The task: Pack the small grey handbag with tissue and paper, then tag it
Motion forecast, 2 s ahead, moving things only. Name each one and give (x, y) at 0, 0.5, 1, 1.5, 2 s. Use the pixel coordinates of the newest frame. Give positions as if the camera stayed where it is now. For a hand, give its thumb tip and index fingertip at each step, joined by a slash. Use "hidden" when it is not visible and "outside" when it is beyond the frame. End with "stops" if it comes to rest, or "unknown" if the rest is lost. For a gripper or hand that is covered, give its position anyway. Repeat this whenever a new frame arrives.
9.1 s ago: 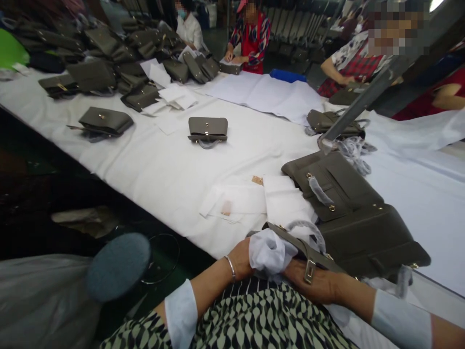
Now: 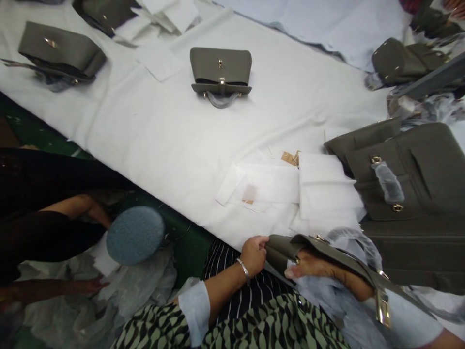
small grey handbag: (327, 271) (328, 282) (336, 282) (336, 279) (323, 277)
crumpled white tissue paper: (331, 299) (317, 302) (338, 313) (348, 313) (320, 300)
left hand: (263, 251)/(269, 240) (266, 251)/(270, 239) (320, 318)/(333, 305) (300, 289)/(310, 289) (309, 294)/(316, 287)
right hand: (287, 275)/(283, 258) (294, 290)/(288, 254) (355, 311)/(343, 302) outside/(376, 338) unknown

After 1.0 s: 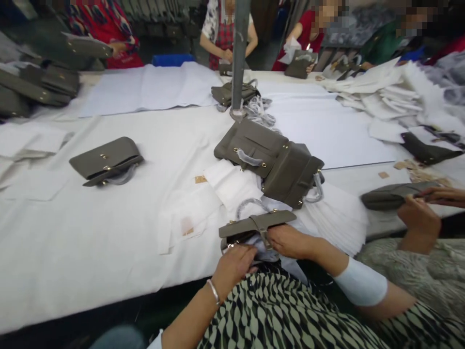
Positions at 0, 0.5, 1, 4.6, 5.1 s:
small grey handbag: (253, 236) (253, 233) (255, 238) (247, 221) (248, 223)
crumpled white tissue paper: (263, 253) (269, 247) (262, 255) (268, 232) (267, 235)
left hand: (254, 267)/(256, 251) (240, 261)/(250, 255) (251, 258)/(257, 249) (262, 245)/(254, 229) unknown
right hand: (268, 243)/(267, 243) (301, 253)/(283, 246) unknown

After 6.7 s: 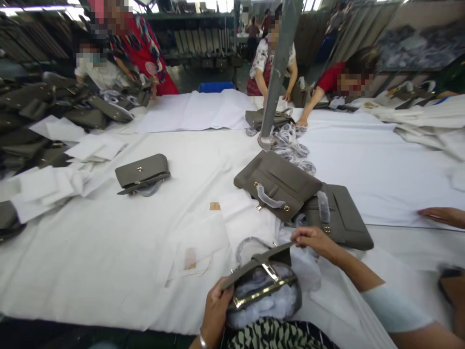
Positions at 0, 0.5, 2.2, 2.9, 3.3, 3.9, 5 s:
small grey handbag: (262, 288) (261, 279) (261, 255) (259, 285) (261, 280) (252, 255) (260, 266)
crumpled white tissue paper: (266, 302) (262, 292) hidden (267, 277) (267, 277) hidden (273, 269)
white paper sheet: (248, 219) (248, 219) (234, 289) (301, 337) (317, 332) (287, 261) (297, 285)
left hand: (233, 280)/(237, 277) (230, 260)/(234, 255) (233, 258)/(238, 257) (289, 340)/outside (276, 337)/(279, 305) (264, 248)/(262, 234) (274, 278)/(275, 270)
right hand: (292, 240)/(288, 242) (260, 211)/(261, 212) (289, 278)/(277, 283) outside/(301, 322) (336, 327)/(327, 328) (292, 252)/(282, 233) (296, 280)/(284, 254)

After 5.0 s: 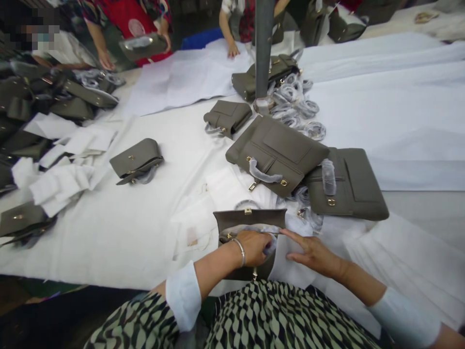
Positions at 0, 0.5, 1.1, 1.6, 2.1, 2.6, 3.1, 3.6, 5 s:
small grey handbag: (248, 247) (246, 250) (247, 253) (247, 249) (238, 247) (240, 249) (244, 250) (244, 253) (241, 249)
crumpled white tissue paper: (266, 246) (267, 245) (264, 240) (252, 240) (240, 240) hidden hidden hidden hidden
white paper sheet: (292, 258) (290, 264) (293, 260) (293, 260) (290, 255) (296, 253) (294, 239) (294, 239) (274, 277)
left hand: (265, 255)/(268, 247) (262, 256)/(270, 241) (259, 251)/(263, 247) (278, 266)/(265, 255) (261, 286)/(269, 264) (262, 270)/(264, 244) (259, 260)/(256, 240) (258, 255)/(253, 231) (253, 257)/(250, 255)
right hand: (289, 254)/(279, 230) (288, 260)/(275, 236) (288, 256)/(277, 233) (288, 255)/(276, 234) (285, 248)/(275, 227) (297, 247)/(294, 243) (313, 214)/(309, 210) (252, 213)/(251, 211) (273, 272)/(276, 263)

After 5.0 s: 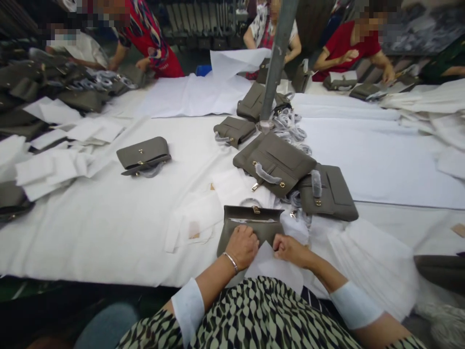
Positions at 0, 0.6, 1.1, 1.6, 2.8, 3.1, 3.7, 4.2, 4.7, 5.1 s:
white paper sheet: (273, 269) (265, 257) (249, 263) (257, 247) (259, 248) (259, 248) (256, 247) stops
left hand: (259, 244)/(255, 244) (248, 228)/(251, 243) (233, 247)/(234, 247) (231, 231)/(226, 236) (254, 257)/(261, 247) (255, 256)/(264, 246) (257, 253)/(258, 236) (253, 244)/(257, 234) (253, 242)/(258, 236) (258, 246)/(257, 239)
right hand: (276, 258)/(277, 251) (267, 237)/(268, 233) (280, 267)/(282, 260) (276, 234)/(279, 230) (275, 234)/(278, 232) (275, 234)/(279, 230) (260, 248)/(260, 246) stops

